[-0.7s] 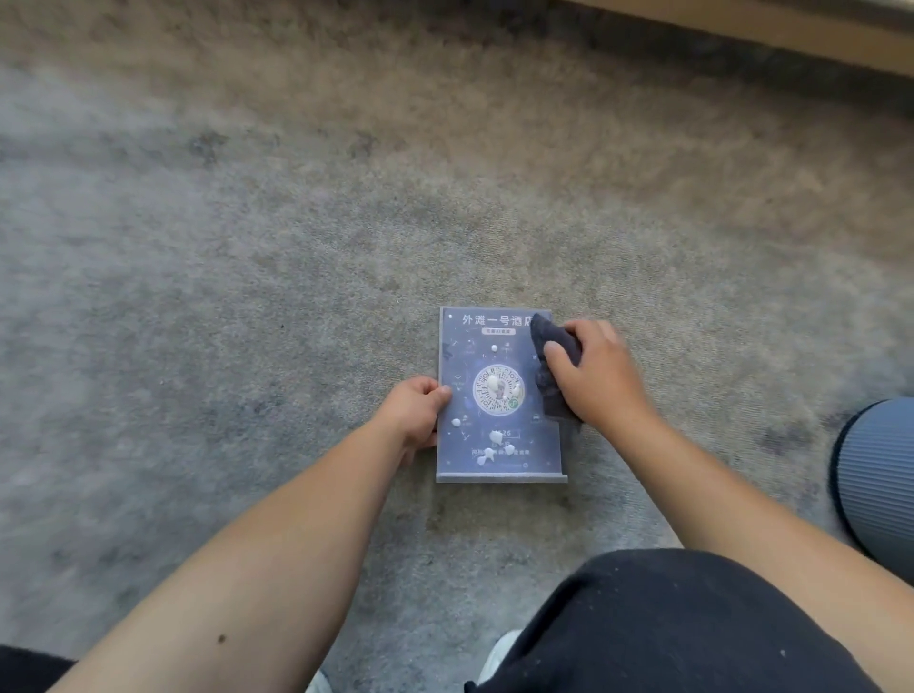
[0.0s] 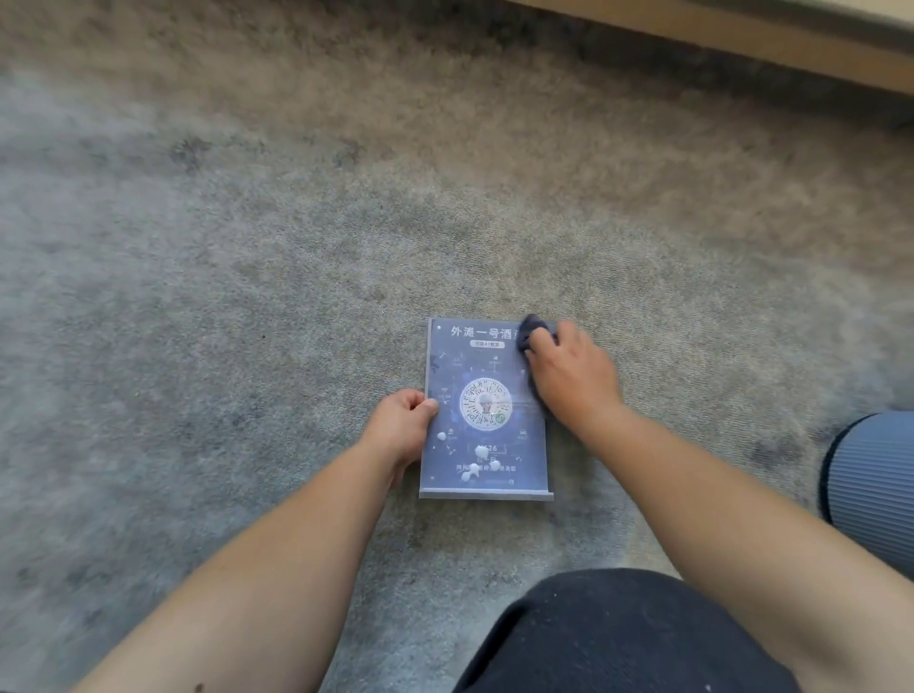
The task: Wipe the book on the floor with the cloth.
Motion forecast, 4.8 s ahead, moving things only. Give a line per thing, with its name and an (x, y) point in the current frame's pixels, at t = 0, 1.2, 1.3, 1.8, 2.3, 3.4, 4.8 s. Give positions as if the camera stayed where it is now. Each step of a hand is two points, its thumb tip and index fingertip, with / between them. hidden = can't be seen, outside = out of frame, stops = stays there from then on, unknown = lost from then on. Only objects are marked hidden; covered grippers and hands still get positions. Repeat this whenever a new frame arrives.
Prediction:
dark gray cloth: (533, 347) (483, 380) (449, 385) (529, 406) (504, 432) (582, 470) (551, 480)
right hand: (532, 347)/(545, 347) (480, 372)/(468, 351) (448, 395)/(437, 376) (529, 409)/(516, 383) (512, 459)/(496, 423) (589, 480)/(550, 460) (549, 489)/(522, 457)

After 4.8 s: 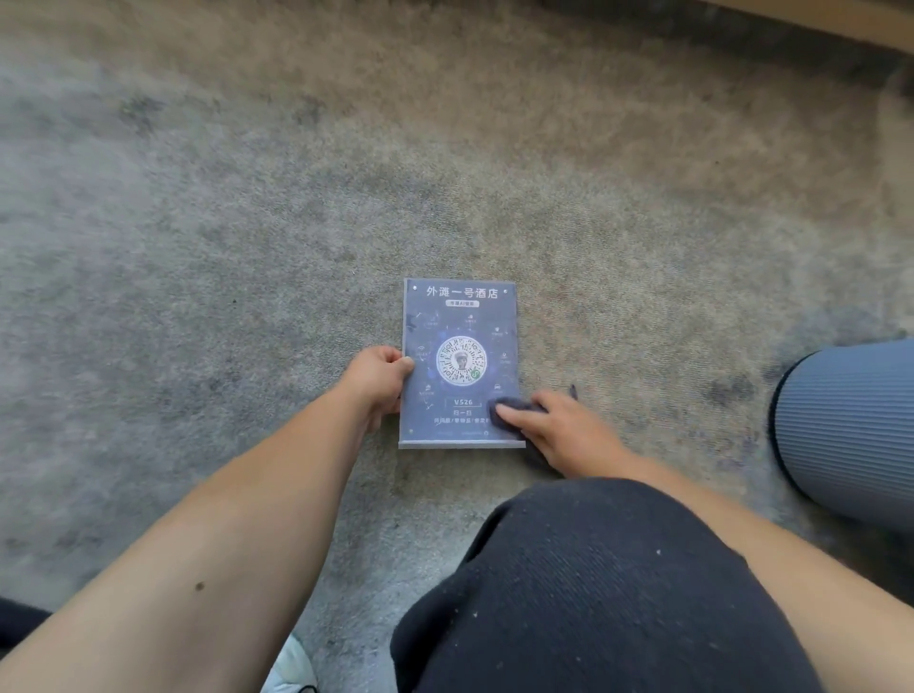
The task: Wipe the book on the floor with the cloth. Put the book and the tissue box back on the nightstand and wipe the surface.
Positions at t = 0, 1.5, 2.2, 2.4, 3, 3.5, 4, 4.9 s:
dark gray cloth: (523, 424) (518, 400) hidden hidden hidden hidden hidden hidden
right hand: (521, 432)/(495, 405) (507, 374)/(510, 371) unknown

